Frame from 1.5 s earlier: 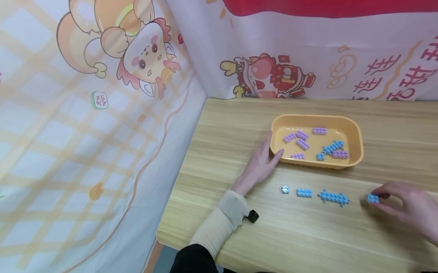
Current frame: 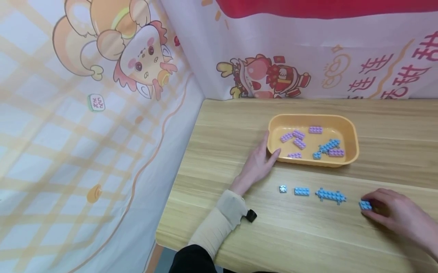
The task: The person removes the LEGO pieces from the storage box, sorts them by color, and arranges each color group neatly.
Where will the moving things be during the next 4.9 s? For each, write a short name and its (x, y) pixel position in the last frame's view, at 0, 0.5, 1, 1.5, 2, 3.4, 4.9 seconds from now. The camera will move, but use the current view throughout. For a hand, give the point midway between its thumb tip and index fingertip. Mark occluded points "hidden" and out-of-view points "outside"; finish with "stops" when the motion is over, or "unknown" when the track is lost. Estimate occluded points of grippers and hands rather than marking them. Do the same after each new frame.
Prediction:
long blue brick with pegs: (329, 146) (329, 146) (329, 146) (329, 146) (329, 146) (327, 148) (362, 150)
right hand: (358, 206) (381, 184) (375, 162) (357, 148) (335, 140) (318, 152) (354, 155)

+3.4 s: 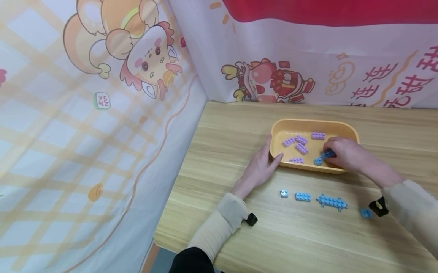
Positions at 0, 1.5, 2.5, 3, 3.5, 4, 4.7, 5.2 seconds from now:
long blue brick with pegs: (329, 154) (366, 157) (408, 189) (407, 211) (402, 216) (403, 218) (397, 217) (397, 217)
right hand: (321, 157) (357, 162) (396, 187) (396, 208) (390, 213) (389, 215) (363, 170) (325, 154)

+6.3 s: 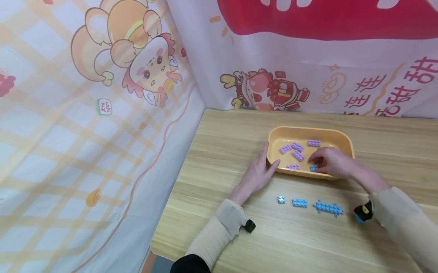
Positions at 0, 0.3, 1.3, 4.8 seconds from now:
small blue square brick: (313, 168) (314, 168) (336, 160) hidden
right hand: (307, 168) (307, 169) (328, 163) unknown

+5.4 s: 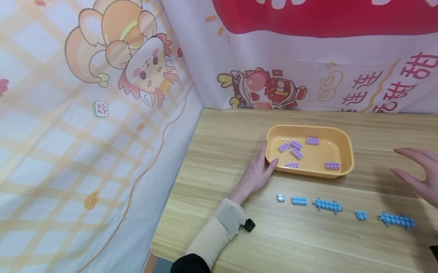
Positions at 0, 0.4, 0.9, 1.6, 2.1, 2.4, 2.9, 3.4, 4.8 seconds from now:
purple rectangular brick: (332, 166) (332, 166) (332, 166) (331, 165) (329, 164) (328, 160) (326, 156) (326, 160) (295, 204)
right hand: (390, 154) (362, 148) (338, 156) (320, 165) (320, 167) (318, 162) (316, 158) (317, 163) (283, 203)

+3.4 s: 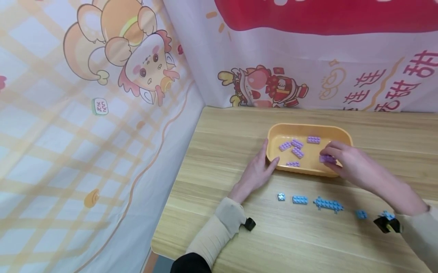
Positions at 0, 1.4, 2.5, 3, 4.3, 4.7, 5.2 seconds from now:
purple rectangular brick: (327, 159) (296, 203) (283, 223) stops
right hand: (318, 162) (284, 203) (274, 221) (302, 167) (311, 143) (307, 144) (308, 147)

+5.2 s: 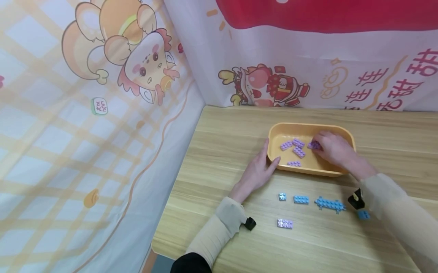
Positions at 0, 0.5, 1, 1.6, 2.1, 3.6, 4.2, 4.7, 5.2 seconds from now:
purple rectangular brick: (314, 146) (322, 148) (326, 169) (319, 205) (310, 225) (308, 228) stops
right hand: (309, 146) (317, 152) (318, 172) (311, 206) (302, 226) (314, 198) (311, 153) (306, 145) (296, 144)

